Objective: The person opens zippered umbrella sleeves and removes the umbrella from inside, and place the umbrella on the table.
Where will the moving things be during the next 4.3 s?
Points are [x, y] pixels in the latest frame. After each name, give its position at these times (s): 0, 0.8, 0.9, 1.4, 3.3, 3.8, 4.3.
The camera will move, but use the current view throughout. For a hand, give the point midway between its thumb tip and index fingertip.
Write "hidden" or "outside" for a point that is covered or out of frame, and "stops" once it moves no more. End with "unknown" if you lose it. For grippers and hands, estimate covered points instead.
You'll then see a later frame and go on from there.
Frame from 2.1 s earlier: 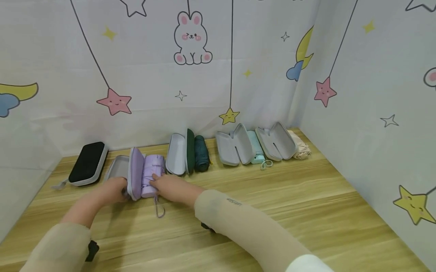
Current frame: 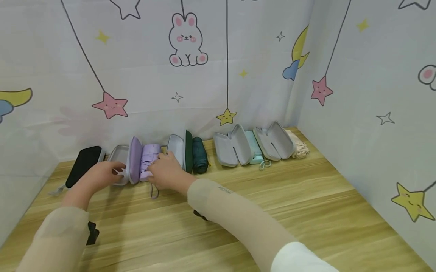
left hand: [123, 173] [82, 177] [82, 179] [86, 177] unknown
right hand: [147, 175] [169, 190] [173, 194] [189, 203] [194, 195] [195, 191] [194, 189]

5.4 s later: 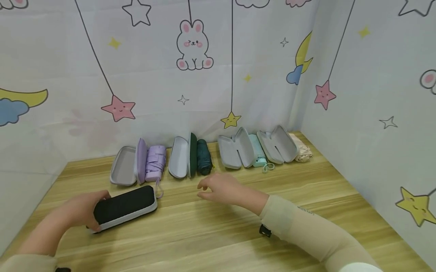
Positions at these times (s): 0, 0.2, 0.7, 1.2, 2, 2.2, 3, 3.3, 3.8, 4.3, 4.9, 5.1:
black zippered umbrella case: [124, 208] [134, 207] [151, 207] [172, 208] [195, 204] [199, 203] [219, 197] [224, 196] [223, 196] [223, 197] [223, 201] [223, 201]
left hand: [106, 213] [114, 213] [133, 213] [155, 213] [181, 206] [186, 204] [205, 200] [210, 199] [208, 197] [196, 190] [197, 197] [195, 198]
right hand: [195, 192] [194, 192] [194, 193] [189, 197] [199, 199] [203, 197] [221, 194] [226, 193] stops

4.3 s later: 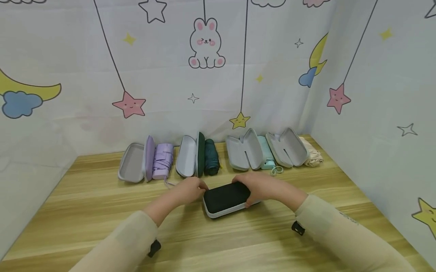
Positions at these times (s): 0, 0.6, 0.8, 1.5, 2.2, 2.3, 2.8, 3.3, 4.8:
left hand: [203, 190] [203, 197] [202, 198] [199, 204] [198, 204] [199, 204] [207, 201] [212, 201] [211, 206]
right hand: [234, 193] [235, 196] [235, 196] [236, 196] [240, 199] [242, 200] [238, 203] [234, 201] [225, 211]

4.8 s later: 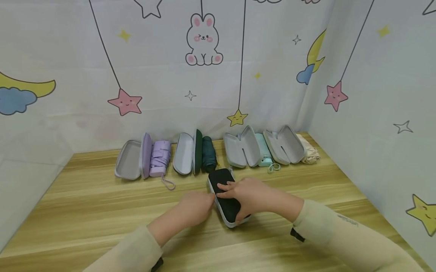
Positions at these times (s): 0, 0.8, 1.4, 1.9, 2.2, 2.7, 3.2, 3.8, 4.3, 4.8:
left hand: [208, 204] [213, 225] [217, 225] [207, 200] [208, 197] [215, 197] [215, 198] [212, 200] stops
right hand: [222, 208] [216, 204] [219, 206] [218, 220] [218, 221] [221, 226] [232, 227] [241, 223] [239, 224] [240, 214]

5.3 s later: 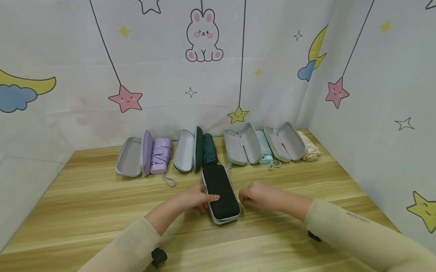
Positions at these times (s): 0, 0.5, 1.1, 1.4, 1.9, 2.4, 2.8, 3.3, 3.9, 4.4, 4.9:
black zippered umbrella case: [221, 193] [222, 194] [224, 193] [224, 194] [227, 193] [231, 193] [236, 195] [239, 197] [242, 198] [244, 197] [232, 198]
black folded umbrella: hidden hidden hidden hidden hidden [222, 194] [222, 194] [222, 194] [227, 192] [229, 191] [233, 188]
left hand: [210, 197] [211, 196] [212, 197] [212, 197] [216, 192] [214, 188] [204, 189] [206, 197] [212, 195] [216, 192] [210, 192]
right hand: [240, 200] [236, 190] [234, 179] [234, 179] [223, 179] [224, 184] [228, 190] [226, 187] [222, 174] [224, 173] [227, 167]

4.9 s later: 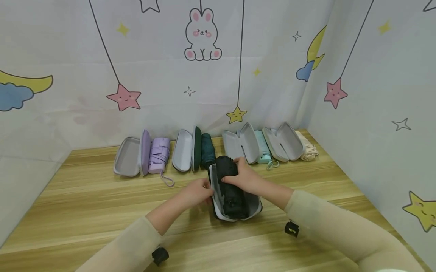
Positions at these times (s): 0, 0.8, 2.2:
black zippered umbrella case: [230, 198] [218, 196] [212, 196]
black folded umbrella: [232, 187] [243, 176] [244, 192]
left hand: [208, 192] [192, 196] [187, 200]
right hand: [225, 167] [238, 156] [236, 174]

